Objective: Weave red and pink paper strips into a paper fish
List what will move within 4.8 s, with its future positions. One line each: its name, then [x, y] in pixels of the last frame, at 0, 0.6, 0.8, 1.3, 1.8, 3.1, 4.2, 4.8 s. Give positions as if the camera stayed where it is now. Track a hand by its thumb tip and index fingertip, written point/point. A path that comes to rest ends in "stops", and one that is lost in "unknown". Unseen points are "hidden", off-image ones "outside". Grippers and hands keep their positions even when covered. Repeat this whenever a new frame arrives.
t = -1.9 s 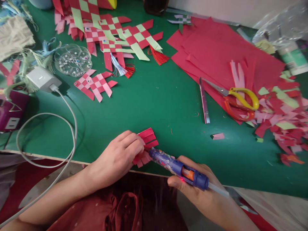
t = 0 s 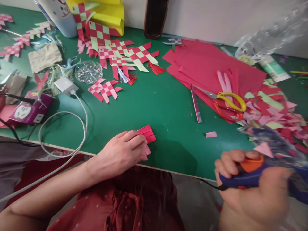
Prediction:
blue hot glue gun: [275, 164] [244, 166] [228, 165] [219, 161] [203, 150] [167, 141] [190, 134] [268, 158]
left hand: [145, 154]/[145, 148] [143, 156]/[147, 143] [142, 156]/[146, 145] [140, 135]/[140, 132] [140, 133]/[140, 134] [134, 137]/[139, 137] [132, 143]/[141, 133] [130, 140]/[141, 135]
right hand: [277, 163]/[241, 159] [225, 156]/[213, 157] [212, 157]/[201, 157] [204, 156]/[195, 156] [189, 154]/[182, 154] [161, 152]/[169, 152] [186, 138]/[176, 151] [288, 158]/[244, 157]

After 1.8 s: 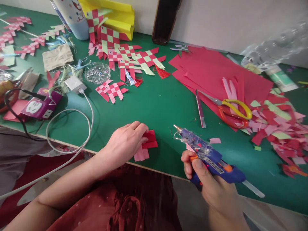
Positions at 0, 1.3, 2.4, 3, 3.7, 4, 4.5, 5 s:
blue hot glue gun: [208, 156] [171, 145] [195, 138] [276, 168] [257, 177] [251, 176] [242, 175] [221, 163]
left hand: [144, 135]/[144, 135] [138, 138]/[143, 139] [136, 144]/[145, 135] [134, 141]/[145, 136] [147, 145]/[152, 138] [148, 144]/[154, 135] [139, 146]/[144, 140] [150, 165]/[150, 139]
right hand: [194, 158]/[186, 158] [164, 155]/[172, 155] [191, 142]/[180, 155] [297, 168]/[250, 166] [252, 169]/[230, 168] unknown

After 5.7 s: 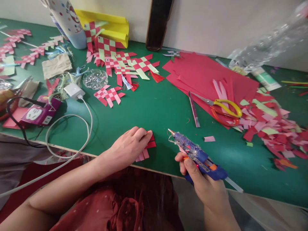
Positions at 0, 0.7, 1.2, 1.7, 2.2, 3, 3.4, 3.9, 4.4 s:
blue hot glue gun: [198, 158] [194, 158] [186, 137] [177, 133] [176, 132] [197, 136] [212, 141] [239, 160] hidden
red and pink woven paper strip piece: [147, 145] [143, 143] [145, 143] [146, 142] [146, 142] [147, 143] [147, 144] [140, 143] [135, 143]
left hand: [145, 142]/[151, 134] [139, 139]/[144, 136] [143, 135]/[146, 135] [143, 137]/[147, 134] [143, 139]/[145, 142] [142, 141]/[148, 133] [151, 144]/[151, 130] [129, 156]/[136, 149] [131, 160]/[138, 152]
right hand: [185, 158]/[180, 158] [183, 158]/[178, 160] [180, 142]/[176, 153] [172, 137]/[174, 148] [168, 138]/[174, 138] [186, 143]/[187, 146] [201, 142]/[192, 151] [246, 161]/[222, 162] unknown

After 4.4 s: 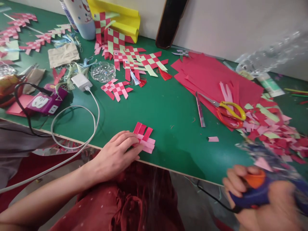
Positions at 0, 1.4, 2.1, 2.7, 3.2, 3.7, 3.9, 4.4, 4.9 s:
blue hot glue gun: hidden [195, 169] [194, 166] [194, 167] [192, 164] [174, 146] [173, 144] [173, 142] [169, 142]
left hand: [137, 155]/[144, 147] [142, 144]/[152, 143] [140, 136]/[152, 130] [142, 132]/[146, 133] [139, 134]/[144, 138] [136, 136]/[144, 139] [135, 136]/[143, 140] [135, 137]/[144, 137] [139, 134]/[145, 136]

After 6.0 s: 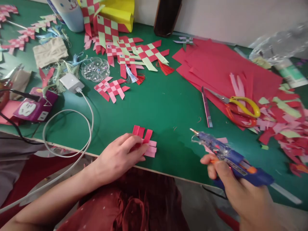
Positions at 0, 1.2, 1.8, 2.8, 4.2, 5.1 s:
blue hot glue gun: [231, 159] [201, 144] stops
red and pink woven paper strip piece: [144, 142] [142, 139] [143, 140] [141, 143] [144, 146] [144, 149]
left hand: [142, 153]/[148, 146] [138, 152]/[145, 146] [139, 151]/[145, 143] [129, 161]/[136, 150] [150, 185]/[154, 154] [141, 170]/[145, 150]
right hand: [216, 159]/[208, 161] [153, 144]/[148, 138] [151, 143]/[149, 141] [149, 159]/[143, 155] [151, 143]/[153, 145] [154, 141]/[151, 140]

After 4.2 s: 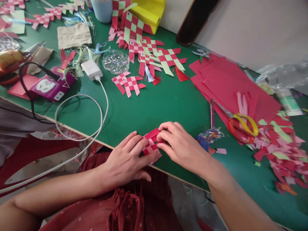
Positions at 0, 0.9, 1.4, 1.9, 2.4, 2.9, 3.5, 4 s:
red and pink woven paper strip piece: [152, 144] [151, 146] [151, 144] [152, 165] [156, 146] [142, 144] [146, 138] [144, 137]
left hand: [152, 180]/[160, 152] [145, 165]/[153, 146] [138, 161]/[146, 150] [141, 166]/[148, 162] [155, 149]/[152, 135] [149, 135]/[148, 123] [145, 127]/[152, 119] [132, 154]/[141, 143]
right hand: [159, 142]/[160, 144] [163, 140]/[160, 138] [152, 166]/[149, 158] [163, 171]/[153, 165] [162, 150]/[154, 140] [144, 152]/[142, 148] [179, 206]/[172, 191] [179, 161]/[174, 165]

